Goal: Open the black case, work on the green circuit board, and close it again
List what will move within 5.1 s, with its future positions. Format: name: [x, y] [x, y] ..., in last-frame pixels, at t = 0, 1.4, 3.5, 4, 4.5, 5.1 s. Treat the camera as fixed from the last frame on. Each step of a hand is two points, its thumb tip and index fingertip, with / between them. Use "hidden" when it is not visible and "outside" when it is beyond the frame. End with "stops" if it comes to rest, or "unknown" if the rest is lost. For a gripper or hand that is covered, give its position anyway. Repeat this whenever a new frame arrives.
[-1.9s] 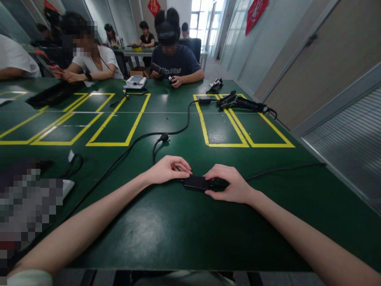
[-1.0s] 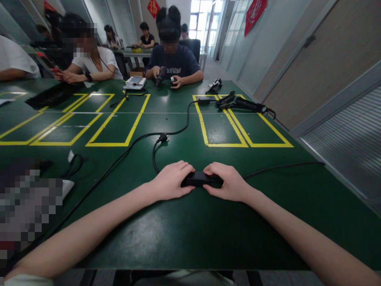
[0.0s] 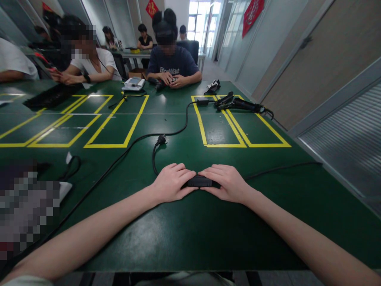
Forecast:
black corded case with green circuit board: [198, 182] [281, 133] [279, 148] [283, 145] [263, 148] [194, 183]
black plastic case lid: [198, 180] [282, 130] hidden hidden hidden hidden
left hand: [199, 187]/[195, 177] [194, 184]/[196, 185] [195, 183]/[196, 183] [194, 183]/[196, 183] [194, 182]/[196, 183] [199, 192]/[199, 174]
right hand: [200, 188]/[197, 178] [278, 126]/[292, 133] [284, 147]/[283, 147] [279, 143]/[296, 132] [260, 149]/[264, 147] [196, 189]/[190, 181]

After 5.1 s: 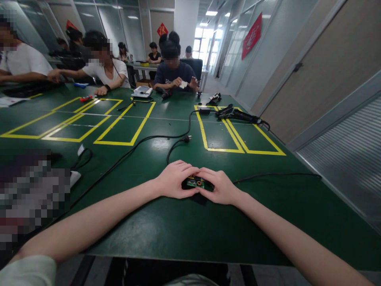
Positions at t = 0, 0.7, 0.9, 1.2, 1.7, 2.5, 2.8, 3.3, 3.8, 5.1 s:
left hand: [199, 191]/[200, 175] [192, 181]/[200, 170] [190, 179]/[196, 174] [189, 181]/[197, 173] [187, 175]/[195, 171] [194, 185]/[191, 186] [198, 194]/[190, 182] [196, 185]/[193, 176] [188, 167]/[183, 173] [189, 167]/[184, 160]
right hand: [197, 188]/[191, 180] [196, 194]/[191, 175] [198, 189]/[192, 178] [198, 186]/[191, 177] [200, 176]/[198, 171] [202, 183]/[208, 190] [201, 182]/[207, 188] [204, 175]/[208, 182] [202, 173]/[207, 178] [203, 170]/[199, 161]

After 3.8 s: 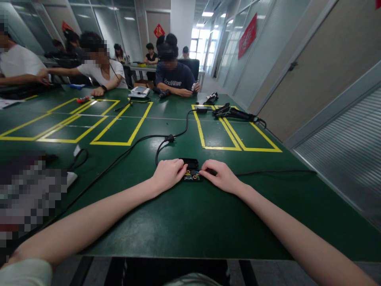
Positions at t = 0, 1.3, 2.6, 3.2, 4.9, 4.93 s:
black plastic case lid: [189, 163] [190, 164] [193, 175] [195, 174] stops
left hand: [185, 165]/[180, 172] [186, 165]/[181, 159] [193, 184]/[194, 171] [192, 180]/[192, 170] [195, 180]/[195, 170] [195, 180]/[195, 171]
right hand: [199, 171]/[204, 176] [200, 168]/[196, 159] [197, 180]/[196, 174] [198, 181]/[193, 172] [198, 185]/[199, 176] [198, 185]/[200, 177]

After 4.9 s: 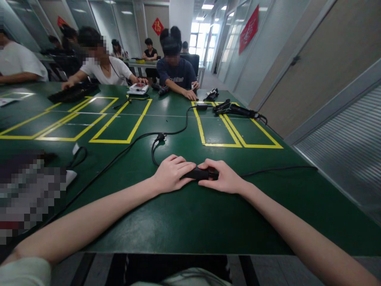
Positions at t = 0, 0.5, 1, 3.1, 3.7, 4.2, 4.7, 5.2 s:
black corded case with green circuit board: [197, 175] [227, 141] [259, 133] [252, 144] [196, 179] [193, 177] [195, 176] [193, 170]
black plastic case lid: [197, 172] [227, 138] [259, 130] hidden hidden [193, 158] stops
left hand: [195, 177]/[195, 168] [191, 171]/[201, 162] [192, 175]/[196, 173] [193, 175]/[194, 176] [196, 182]/[199, 169] [198, 193]/[200, 160] [193, 177]/[196, 167] [183, 168]/[193, 165]
right hand: [198, 182]/[200, 174] [228, 142]/[236, 145] [253, 133]/[265, 137] [252, 140]/[255, 141] [197, 184]/[193, 176] [195, 173]/[191, 167] [198, 189]/[191, 170] [196, 174]/[193, 168]

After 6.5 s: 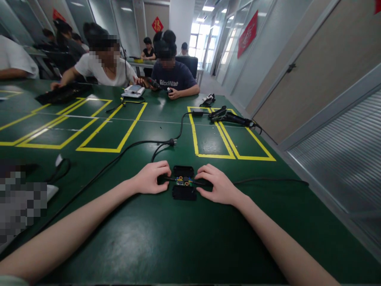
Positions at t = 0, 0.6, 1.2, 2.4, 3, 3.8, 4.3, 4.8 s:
black corded case with green circuit board: [183, 182] [186, 195] [183, 186] [183, 186] [183, 186] [183, 188] stops
black plastic case lid: [183, 171] [183, 171] [183, 171] [183, 171] [184, 172] [184, 177] [183, 185] [184, 186]
left hand: [166, 181]/[168, 180] [174, 201]/[166, 196] [174, 190]/[170, 186] [170, 173]/[171, 169] [177, 183]/[177, 170] [178, 199]/[180, 175] [178, 195]/[180, 184] [178, 193]/[181, 185]
right hand: [197, 186]/[195, 182] [195, 188]/[199, 195] [194, 182]/[198, 188] [193, 175]/[195, 181] [192, 176]/[188, 169] [194, 180]/[190, 177] [190, 196]/[188, 186] [191, 196]/[192, 192]

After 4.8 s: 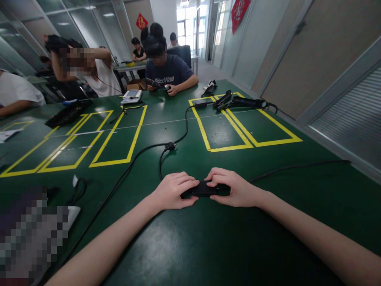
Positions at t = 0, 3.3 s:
left hand: [197, 196]/[199, 187] [216, 197]/[213, 160]
right hand: [212, 197]/[212, 192] [188, 191]/[174, 170]

